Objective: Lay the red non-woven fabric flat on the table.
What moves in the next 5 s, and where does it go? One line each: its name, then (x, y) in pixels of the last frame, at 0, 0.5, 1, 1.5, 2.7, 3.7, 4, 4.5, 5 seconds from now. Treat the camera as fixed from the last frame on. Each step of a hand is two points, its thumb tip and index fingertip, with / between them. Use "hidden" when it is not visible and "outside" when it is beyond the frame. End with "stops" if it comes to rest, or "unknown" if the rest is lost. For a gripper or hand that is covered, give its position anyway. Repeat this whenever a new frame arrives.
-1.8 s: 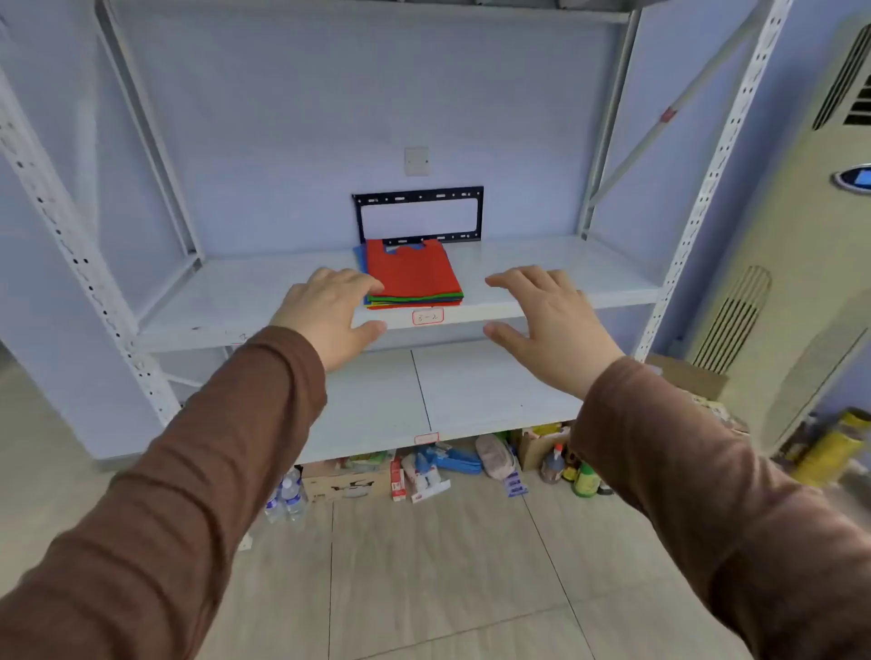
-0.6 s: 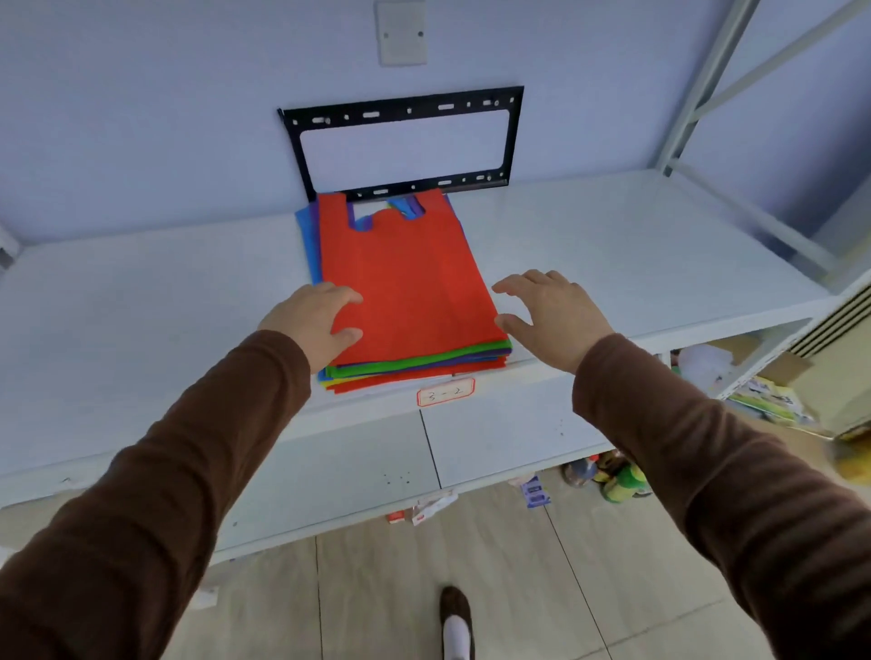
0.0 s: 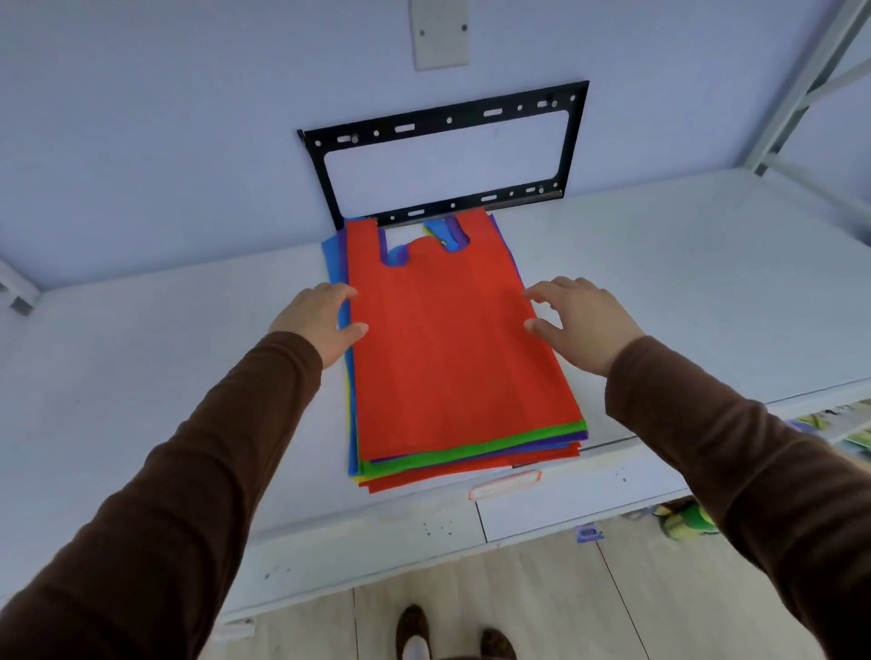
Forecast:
red non-woven bag: (449, 343) (449, 343) (434, 336) (438, 335) (445, 332) (590, 233) (782, 160) (764, 280) (764, 266)
left hand: (364, 325)/(352, 296) (393, 311)/(374, 283) (411, 482)/(428, 412) (392, 442)/(418, 400) (336, 291)/(356, 281) (530, 210)/(512, 140) (701, 157)/(677, 84) (706, 274)/(669, 230) (714, 257)/(684, 233)
right hand: (528, 319)/(525, 294) (492, 340)/(502, 300) (507, 452)/(502, 392) (528, 423)/(529, 386) (550, 369)/(545, 344) (692, 253)/(693, 190) outside outside/(854, 257) outside/(864, 251)

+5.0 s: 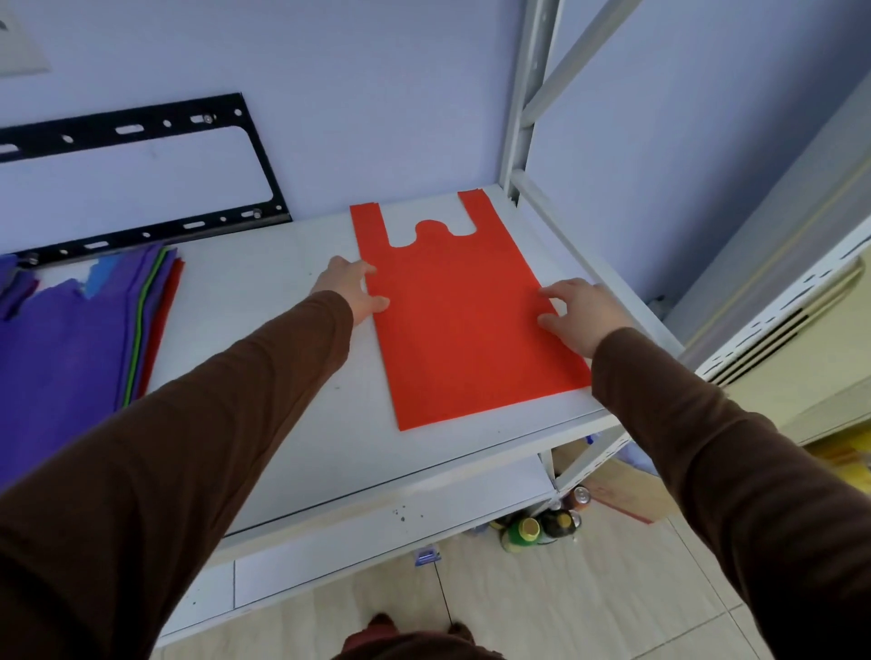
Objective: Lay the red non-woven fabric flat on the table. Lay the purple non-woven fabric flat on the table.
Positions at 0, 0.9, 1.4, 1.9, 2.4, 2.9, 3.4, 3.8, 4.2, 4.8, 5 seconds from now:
purple non-woven bag: (57, 365) (57, 365) (57, 365) (2, 419) (6, 403) outside (12, 402) (15, 418) (18, 430) (11, 438) outside
left hand: (390, 298)/(374, 269) outside outside outside outside outside outside outside outside outside outside
right hand: (544, 315)/(541, 289) (127, 397)/(138, 376) outside/(11, 424) outside outside outside outside outside/(55, 414) (26, 438)/(78, 428) outside/(66, 423) outside/(28, 418)

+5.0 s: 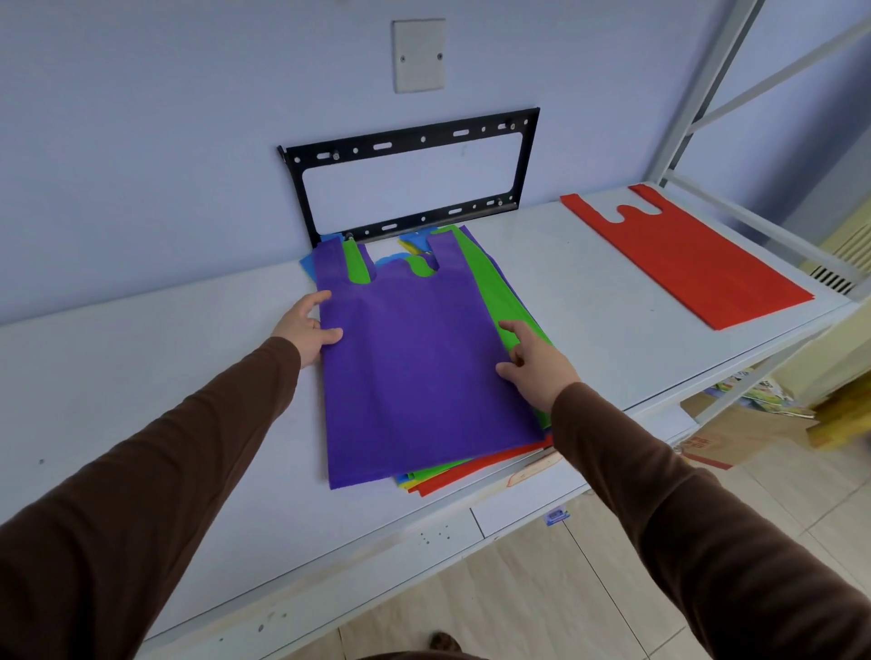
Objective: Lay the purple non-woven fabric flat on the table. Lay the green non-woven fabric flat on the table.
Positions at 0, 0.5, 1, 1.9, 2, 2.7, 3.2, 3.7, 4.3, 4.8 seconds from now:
purple non-woven bag: (415, 365) (398, 363) (74, 412) (86, 468) stops
green non-woven bag: (501, 302) (501, 302) (501, 302) (501, 302) (501, 302) (501, 302) (501, 302) (429, 351) (436, 334) (490, 335)
left hand: (342, 336)/(334, 301) (321, 319)/(310, 280) outside (24, 412)/(19, 371) (77, 391)/(81, 353) (407, 357)/(396, 332) (413, 362)/(398, 335) (413, 363)/(400, 336) (403, 340)/(375, 318) (438, 329)/(381, 316)
right hand: (499, 365)/(500, 327) (461, 362)/(451, 320) (179, 419)/(182, 363) (211, 446)/(225, 407) (252, 424)/(261, 393) (535, 346)/(535, 320) (506, 316)/(509, 287) (502, 324)/(509, 280) (538, 332)/(513, 306) (586, 319)/(574, 312)

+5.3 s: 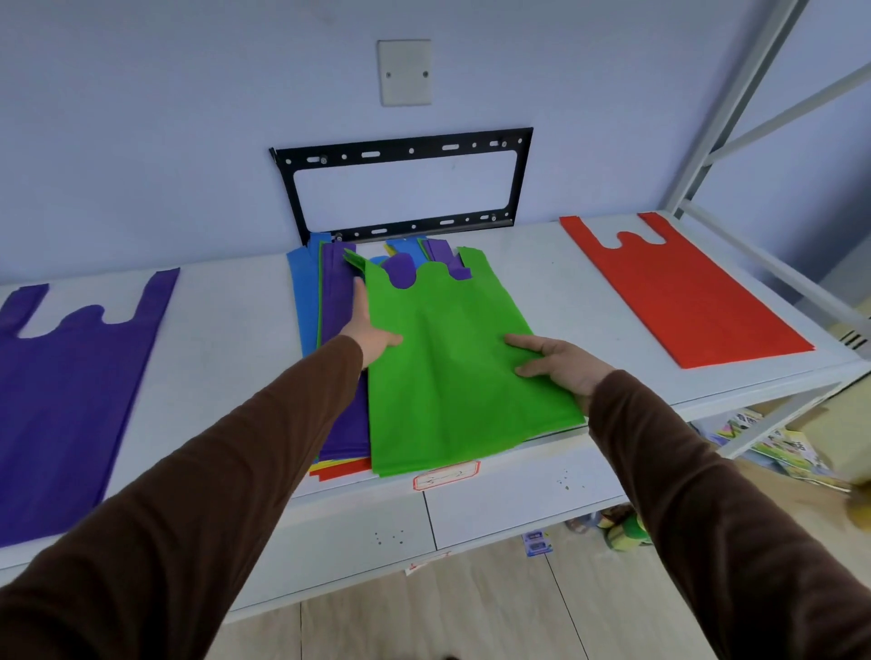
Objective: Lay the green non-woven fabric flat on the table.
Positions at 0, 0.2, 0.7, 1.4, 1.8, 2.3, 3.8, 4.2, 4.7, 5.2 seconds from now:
green non-woven bag: (456, 361) (453, 355) (563, 185) (545, 316) (550, 320) (549, 311) stops
purple non-woven bag: (343, 381) (343, 381) (343, 381) (343, 381) (343, 381) (343, 381) (363, 354) (374, 346) (373, 355) (288, 288)
left hand: (404, 347)/(366, 287) (399, 344)/(395, 290) (495, 186)/(478, 120) (496, 316)/(477, 278) (504, 323)/(478, 280) (457, 288)/(444, 267) (335, 350)/(313, 330) (341, 336)/(340, 321) (329, 342)/(307, 295) (229, 253)/(235, 191)
right hand: (519, 378)/(504, 344) (522, 366)/(508, 326) (636, 228)/(644, 168) (607, 333)/(595, 294) (615, 342)/(598, 299) (564, 306)/(556, 285) (454, 374)/(477, 331) (466, 350)/(490, 330) (458, 379)/(457, 325) (366, 296)/(371, 239)

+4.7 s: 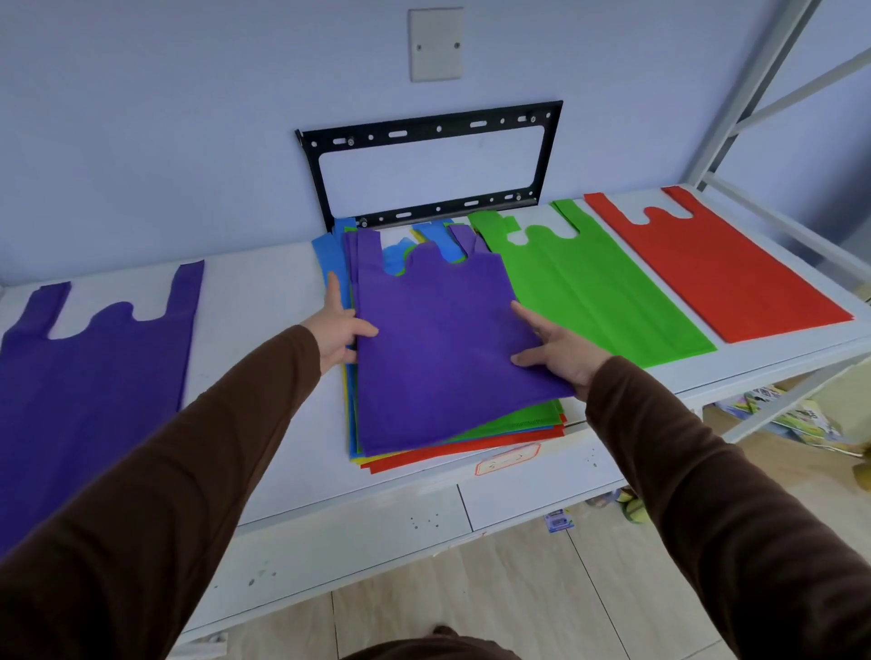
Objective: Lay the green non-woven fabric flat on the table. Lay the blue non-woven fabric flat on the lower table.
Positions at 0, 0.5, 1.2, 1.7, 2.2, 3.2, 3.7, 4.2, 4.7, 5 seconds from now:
purple non-woven bag: (442, 343) (368, 276) (60, 431) (62, 432) (87, 406) stops
green non-woven bag: (524, 418) (524, 418) (524, 418) (524, 418) (524, 418) (524, 418) (442, 336) (438, 321) (478, 299) (604, 103)
left hand: (378, 331)/(349, 283) (278, 242)/(277, 177) outside outside (60, 369)/(67, 324) (384, 352)/(355, 315) (382, 336)/(370, 325) (375, 337)/(378, 337) (412, 268)/(400, 215) (504, 101)/(475, 24)
right hand: (513, 363)/(505, 309) (429, 282)/(427, 223) (116, 448)/(145, 384) (122, 461)/(134, 413) (168, 426)/(189, 385) (493, 365)/(505, 319) (491, 358)/(500, 317) (511, 345)/(519, 311) (551, 286)/(539, 239) (700, 111)/(702, 44)

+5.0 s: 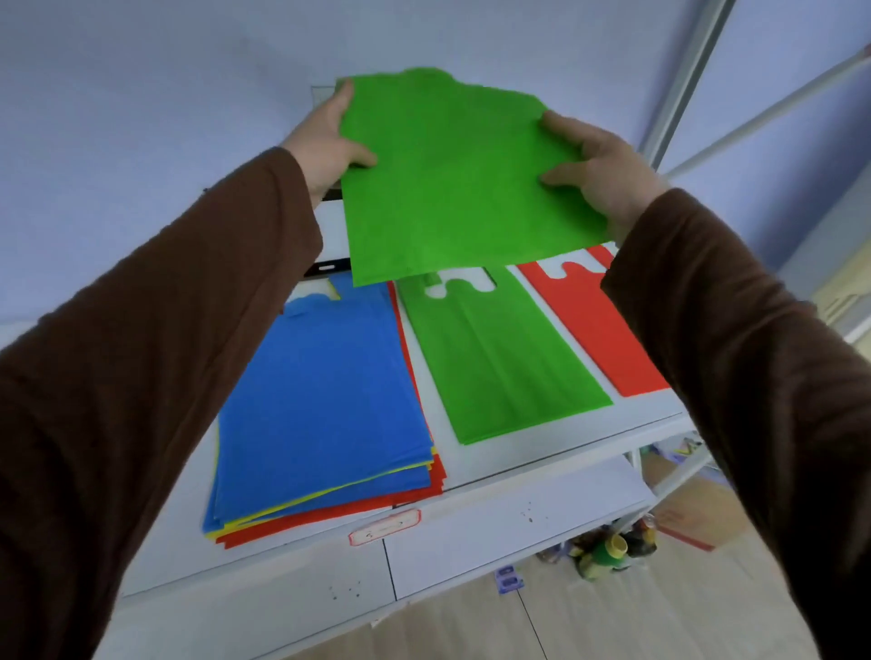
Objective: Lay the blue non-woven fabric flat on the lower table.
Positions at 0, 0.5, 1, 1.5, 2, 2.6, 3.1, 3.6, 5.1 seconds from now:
green non-woven bag: (456, 177) (497, 349) (500, 351) (493, 347) stops
blue non-woven bag: (327, 401) (327, 401) (327, 401) (327, 401) (327, 401) (312, 388) (297, 383) (304, 374) (312, 398)
left hand: (373, 172)/(349, 103) (441, 355)/(421, 311) (442, 351)/(422, 313) (392, 316)/(383, 300) (232, 377)/(235, 361) (222, 468)/(252, 417) (244, 439)/(256, 419) (264, 387)/(236, 358) (248, 374)/(246, 334)
right hand: (544, 186)/(543, 128) (569, 367)/(552, 330) (571, 359)/(558, 331) (535, 342)/(522, 327) (401, 392)/(399, 372) (389, 443)/(406, 407) (312, 456)/(331, 417) (285, 438)/(306, 466) (372, 418)/(370, 375)

